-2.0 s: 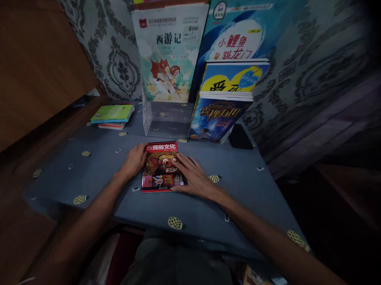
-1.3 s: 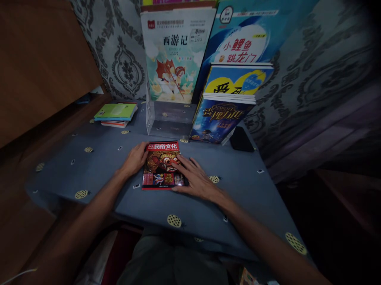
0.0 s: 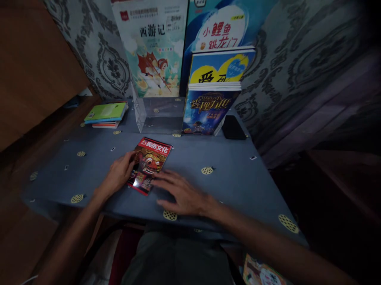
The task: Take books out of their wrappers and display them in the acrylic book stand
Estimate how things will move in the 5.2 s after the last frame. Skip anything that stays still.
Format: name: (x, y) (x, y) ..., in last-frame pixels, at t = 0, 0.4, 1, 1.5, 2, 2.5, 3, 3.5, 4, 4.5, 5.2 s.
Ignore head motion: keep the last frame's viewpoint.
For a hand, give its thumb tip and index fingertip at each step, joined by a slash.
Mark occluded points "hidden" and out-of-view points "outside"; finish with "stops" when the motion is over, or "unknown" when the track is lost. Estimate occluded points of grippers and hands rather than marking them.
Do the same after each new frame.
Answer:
red book with mask cover: (148, 165) (144, 163) (147, 160) (151, 160) (150, 160) (150, 160) (151, 160) (150, 161) (150, 161) (147, 163) (142, 156)
left hand: (134, 161)/(137, 154) (148, 159)/(145, 151) (169, 162)/(167, 153) (174, 160)/(174, 154) (173, 159)/(171, 154) (172, 158)/(171, 154) (172, 157)/(171, 154) (173, 158)/(171, 154) (165, 160)/(167, 154) (120, 176)/(128, 164) (145, 184)/(148, 171)
right hand: (156, 203)/(149, 183) (168, 161)/(160, 156) (180, 146)/(171, 142) (181, 147)/(174, 143) (181, 146)/(174, 143) (182, 144)/(175, 141) (183, 144)/(175, 142) (180, 147)/(173, 149) (178, 153)/(173, 153) (175, 160)/(168, 158) (162, 145)/(156, 139)

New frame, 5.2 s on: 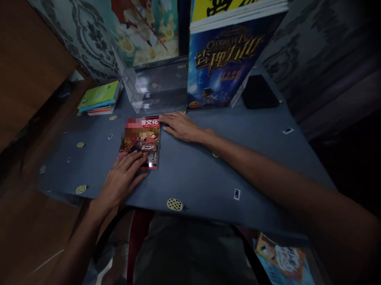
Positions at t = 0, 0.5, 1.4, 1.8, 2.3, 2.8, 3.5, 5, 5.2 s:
left hand: (144, 173)/(147, 159) (148, 168)/(151, 159) (145, 166)/(152, 158) (145, 166)/(152, 158) (148, 168)/(152, 159) (144, 166)/(151, 160) (162, 128)/(166, 120) (158, 124)/(162, 118) (156, 122)/(161, 118)
right hand: (162, 128)/(155, 121) (162, 128)/(154, 122) (157, 146)/(148, 148) (156, 149)/(148, 153) (153, 161)/(149, 164) (155, 177)/(157, 178) (155, 184)/(160, 182) (153, 162)/(148, 152) (153, 160)/(150, 139)

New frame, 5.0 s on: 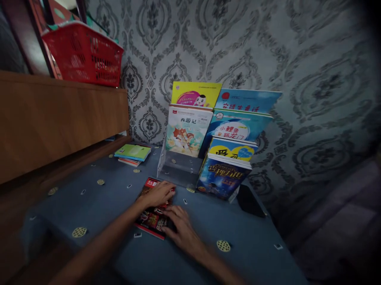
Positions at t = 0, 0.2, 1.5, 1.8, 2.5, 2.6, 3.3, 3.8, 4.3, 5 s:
red book with mask cover: (155, 206) (154, 205) (152, 203) (152, 203) (158, 206) (157, 206) (159, 205) (166, 192) (168, 188) (164, 207)
left hand: (174, 192)/(177, 188) (173, 190)/(176, 188) (150, 184)/(150, 184) (147, 176)/(148, 178) (152, 183)/(152, 178) (151, 182)/(152, 177) (152, 178)/(154, 175) (156, 171)/(158, 174) (156, 170)/(159, 174) (139, 197)/(144, 205)
right hand: (161, 227)/(160, 214) (160, 225)/(163, 201) (154, 242)/(160, 203) (155, 244)/(161, 202) (177, 181)/(175, 180) (177, 181)/(175, 180) (179, 177)/(175, 184) (187, 167)/(182, 179) (191, 167)/(185, 180) (189, 204)/(184, 219)

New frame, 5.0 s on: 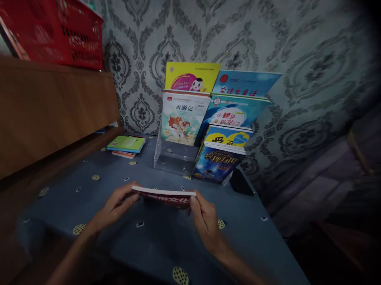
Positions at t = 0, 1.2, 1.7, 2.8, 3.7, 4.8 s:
red book with mask cover: (165, 200) (181, 132) (177, 135) (175, 137) stops
left hand: (139, 193)/(144, 199) (164, 126)/(168, 123) (163, 128)/(167, 125) (161, 126)/(161, 130) stops
right hand: (190, 195)/(186, 209) (208, 128)/(198, 136) (198, 126)/(190, 135) (181, 145)/(186, 135) (181, 148)/(185, 138) (181, 150)/(184, 138)

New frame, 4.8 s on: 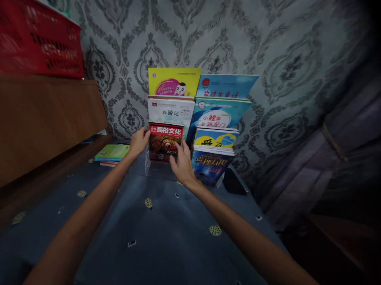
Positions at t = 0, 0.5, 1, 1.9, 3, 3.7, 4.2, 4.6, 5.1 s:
thin book with green back and illustrated front: (114, 151) (114, 151) (114, 151) (114, 151) (117, 152) (114, 160) (111, 186) (142, 226) (142, 223)
left hand: (149, 131)/(150, 134) (149, 131)/(149, 135) (148, 130)/(147, 138) (147, 131)/(147, 138) (131, 163)/(125, 154) (122, 170)/(124, 167) (118, 201)/(121, 199) (166, 258)/(174, 241) (125, 207)/(130, 195)
right hand: (171, 156)/(173, 143) (172, 157)/(173, 145) (173, 155)/(177, 142) (173, 157)/(173, 146) (161, 202)/(153, 203) (160, 204)/(153, 206) (160, 203)/(152, 204) (161, 204)/(155, 203) (154, 214)/(148, 211)

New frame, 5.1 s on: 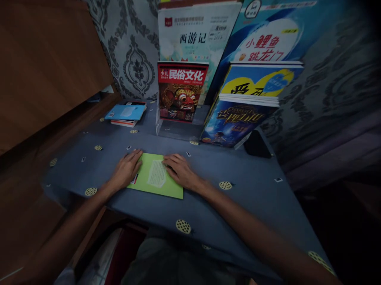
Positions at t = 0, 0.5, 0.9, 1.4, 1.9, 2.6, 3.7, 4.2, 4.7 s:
thin book with green back and illustrated front: (154, 174) (156, 177) (157, 177) (155, 179) (157, 178) (158, 178) (177, 170) (168, 176) (163, 172)
left hand: (139, 161)/(142, 152) (143, 157)/(147, 150) (146, 195)/(151, 190) (144, 197)/(150, 188) (152, 193)/(155, 185) (160, 201)/(164, 179) (160, 168)/(152, 179) (171, 146)/(162, 152) (170, 155)/(169, 150)
right hand: (166, 168)/(160, 165) (170, 176)/(165, 167) (143, 182)/(135, 174) (140, 170)/(136, 160) (167, 192)/(160, 175) (179, 182)/(173, 168) (186, 179)/(181, 171) (193, 176)/(186, 180) (197, 163)/(196, 160)

